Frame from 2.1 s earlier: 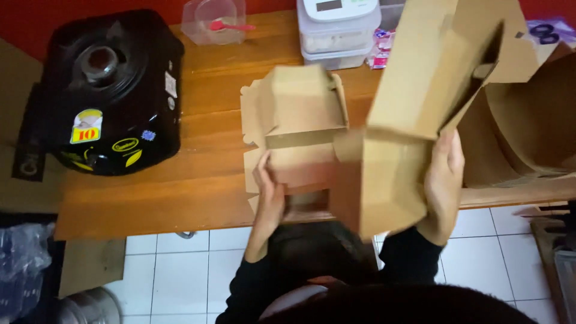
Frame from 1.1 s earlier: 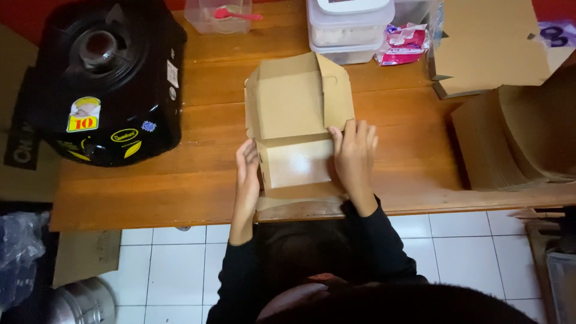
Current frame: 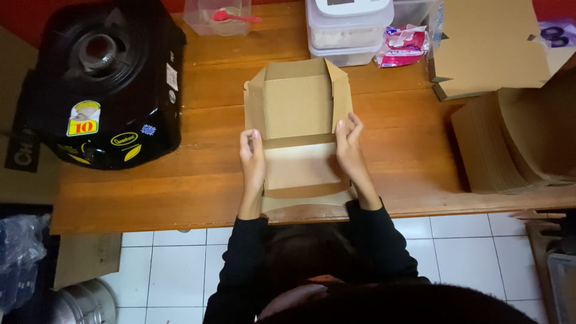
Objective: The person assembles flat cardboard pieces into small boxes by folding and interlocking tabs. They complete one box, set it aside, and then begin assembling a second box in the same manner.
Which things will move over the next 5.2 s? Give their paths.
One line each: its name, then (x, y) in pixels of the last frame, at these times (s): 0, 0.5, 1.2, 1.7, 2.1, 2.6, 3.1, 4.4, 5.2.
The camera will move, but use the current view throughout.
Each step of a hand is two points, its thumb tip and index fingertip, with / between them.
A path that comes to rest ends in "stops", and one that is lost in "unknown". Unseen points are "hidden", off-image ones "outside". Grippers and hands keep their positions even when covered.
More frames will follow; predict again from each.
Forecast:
folded brown cardboard clamshell box: (300, 139) (301, 141) (301, 144) (305, 140) (311, 133) (391, 46) (391, 56) (472, 46) (472, 46)
die-cut brown cardboard box blank: hidden hidden hidden hidden hidden (272, 166) (272, 166) (308, 134) (302, 131)
left hand: (255, 132)/(257, 130) (259, 130)/(264, 129) (259, 132)/(254, 127) (269, 178)/(253, 160) (269, 178)/(259, 156) (311, 153)/(318, 140) (308, 154)/(312, 149) (296, 192)/(296, 186) (238, 179)/(230, 167)
right hand: (339, 121)/(349, 114) (338, 126)/(336, 124) (327, 135)/(338, 121) (327, 182)/(337, 159) (343, 183)/(353, 163) (388, 110)/(409, 98) (378, 94)/(392, 100) (321, 190)/(320, 184) (318, 182)/(324, 183)

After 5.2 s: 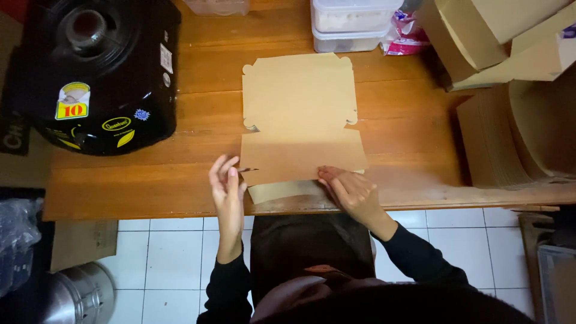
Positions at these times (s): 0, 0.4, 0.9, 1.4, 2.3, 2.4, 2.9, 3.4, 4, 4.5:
die-cut brown cardboard box blank: (301, 125) (301, 126) (303, 125) (304, 126) (303, 123) (301, 123) (309, 129) (308, 133) (304, 133) (313, 141)
left hand: (233, 169)/(225, 157) (240, 168)/(244, 157) (240, 164)/(246, 154) (240, 165)/(245, 156) (235, 167)/(217, 149) (261, 166)/(222, 142) (285, 188)/(297, 179) (294, 196)/(291, 196) (291, 183)/(289, 188) (272, 197)/(274, 186)
right hand: (316, 175)/(322, 176) (317, 189)/(320, 187) (312, 189)/(316, 181) (315, 189)/(321, 180) (332, 160)/(341, 170) (332, 155)/(341, 165) (327, 179)/(329, 182) (323, 195)/(327, 194) (314, 182)/(324, 169) (351, 205)/(358, 201)

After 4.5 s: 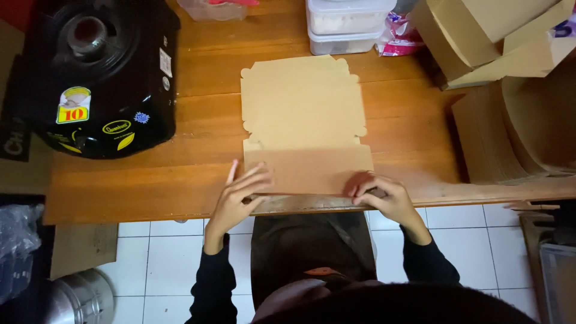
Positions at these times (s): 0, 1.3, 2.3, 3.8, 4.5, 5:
die-cut brown cardboard box blank: (307, 135) (310, 139) (308, 134) (284, 118) (299, 122) (299, 120)
left hand: (271, 197)/(272, 186) (273, 143)/(264, 133) (275, 156)/(270, 158) (290, 167)/(293, 168) (289, 188)/(289, 186) (289, 172)/(277, 161)
right hand: (349, 202)/(355, 198) (347, 149)/(364, 152) (337, 161)/(343, 169) (329, 190)/(321, 166) (327, 184)/(332, 181) (326, 172)/(333, 166)

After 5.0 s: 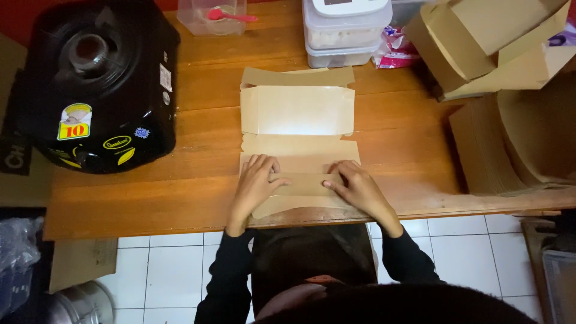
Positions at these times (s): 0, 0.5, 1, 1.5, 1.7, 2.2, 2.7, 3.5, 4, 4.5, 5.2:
die-cut brown cardboard box blank: (298, 133) (294, 152) (286, 161) (286, 142) (287, 143) (288, 145) (289, 146) (288, 146) (306, 143) (331, 136) (333, 135)
left hand: (289, 185)/(276, 174) (251, 198)/(272, 192) (295, 216)/(298, 217) (320, 190)/(325, 184) (321, 187)/(324, 183) (324, 174)/(321, 167) (321, 175)/(317, 148) (288, 206)/(279, 172) (304, 168)/(298, 157) (298, 209)/(303, 185) (288, 215)/(285, 187)
right hand: (325, 185)/(332, 179) (361, 184)/(362, 186) (332, 216)/(350, 190) (351, 191)/(349, 191) (351, 189)/(348, 190) (352, 175)/(358, 177) (348, 174)/(361, 151) (330, 184)/(331, 186) (355, 176)/(357, 177) (395, 160)/(395, 165) (314, 188)/(305, 177)

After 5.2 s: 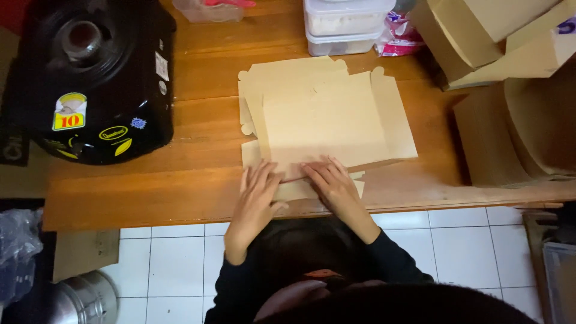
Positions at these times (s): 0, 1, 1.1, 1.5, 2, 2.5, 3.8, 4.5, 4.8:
die-cut brown cardboard box blank: (331, 124) (329, 125) (329, 125) (324, 128) (243, 143) (269, 145) (295, 137) (317, 131) (316, 124)
left hand: (286, 206)/(282, 178) (266, 190)/(271, 184) (271, 180)/(271, 179) (220, 164)/(215, 148) (231, 195)/(228, 183) (302, 185)/(306, 182) (305, 174)/(299, 164) (288, 185)/(292, 184) (296, 170)/(283, 148)
right hand: (312, 179)/(302, 168) (310, 176)/(311, 177) (307, 177)/(309, 177) (296, 185)/(296, 189) (355, 159)/(367, 138) (343, 184)/(341, 181) (345, 171)/(352, 169) (377, 160)/(383, 157) (323, 183)/(327, 175)

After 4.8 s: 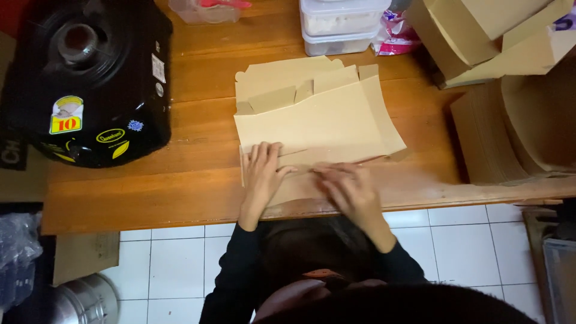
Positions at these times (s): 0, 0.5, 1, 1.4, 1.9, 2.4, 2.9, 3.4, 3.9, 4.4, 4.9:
die-cut brown cardboard box blank: (315, 124) (317, 125) (315, 125) (317, 125) (310, 126) (312, 122) (311, 123) (308, 113) (311, 99) (228, 106) (265, 141)
left hand: (296, 170)/(282, 148) (276, 193)/(264, 187) (262, 177)/(248, 180) (261, 188)/(251, 182) (260, 182)/(267, 184) (293, 201)/(290, 189) (286, 207)/(289, 210) (303, 172)/(308, 165) (270, 189)/(270, 186) (281, 187)/(275, 197) (288, 182)/(290, 179)
right hand: (322, 183)/(327, 175) (295, 177)/(292, 170) (294, 177)/(291, 170) (299, 186)/(284, 168) (304, 188)/(301, 194) (318, 196)/(323, 192) (316, 183)/(315, 188) (303, 171)/(307, 166) (277, 228)/(276, 205) (299, 199)/(308, 196) (302, 179)/(319, 188)

